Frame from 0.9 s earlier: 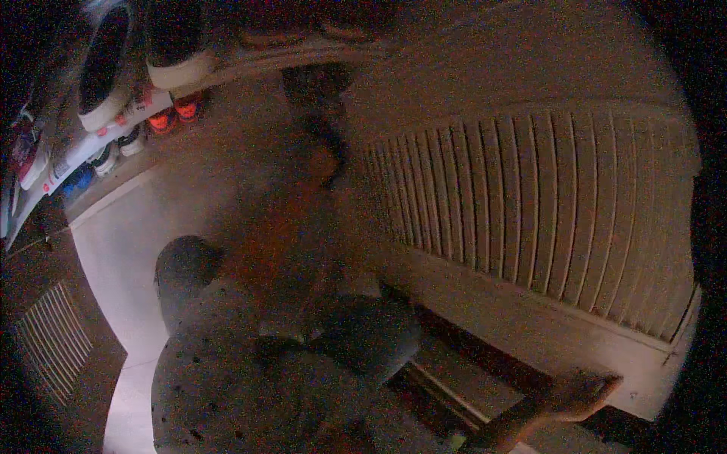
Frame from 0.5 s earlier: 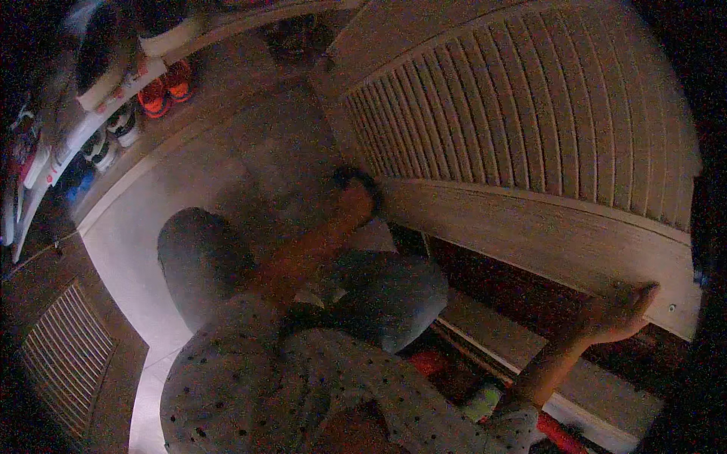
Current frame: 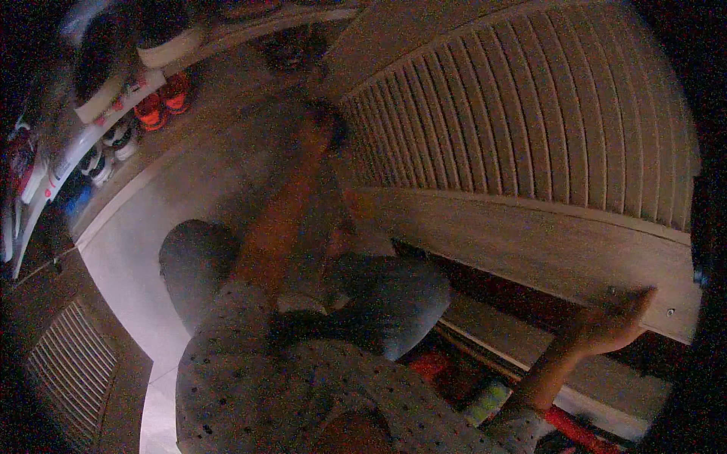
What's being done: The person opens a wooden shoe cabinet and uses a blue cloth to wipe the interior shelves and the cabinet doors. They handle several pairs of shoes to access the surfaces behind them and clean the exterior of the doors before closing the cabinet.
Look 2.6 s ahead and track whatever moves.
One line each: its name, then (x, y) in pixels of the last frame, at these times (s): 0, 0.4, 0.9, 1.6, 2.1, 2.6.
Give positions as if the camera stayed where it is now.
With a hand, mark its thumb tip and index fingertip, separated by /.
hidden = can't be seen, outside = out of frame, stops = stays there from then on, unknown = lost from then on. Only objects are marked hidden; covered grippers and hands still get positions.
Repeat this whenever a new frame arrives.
blue cloth: (332, 125) (354, 157) (337, 134) (316, 143) (418, 132) (434, 186)
louvered wooden cabinet door: (511, 157) (512, 149) (500, 112) (509, 99) (585, 100) (624, 121)
left hand: (337, 127)/(322, 112) (350, 147)/(335, 130) (338, 134)/(322, 121) (310, 131)/(300, 127) (434, 154)/(415, 135) (431, 201)/(422, 181)
right hand: (632, 298)/(646, 289) (636, 296)/(648, 283) (655, 251)/(662, 239) (663, 236)/(669, 226) (657, 251)/(663, 222) (662, 244)/(664, 206)

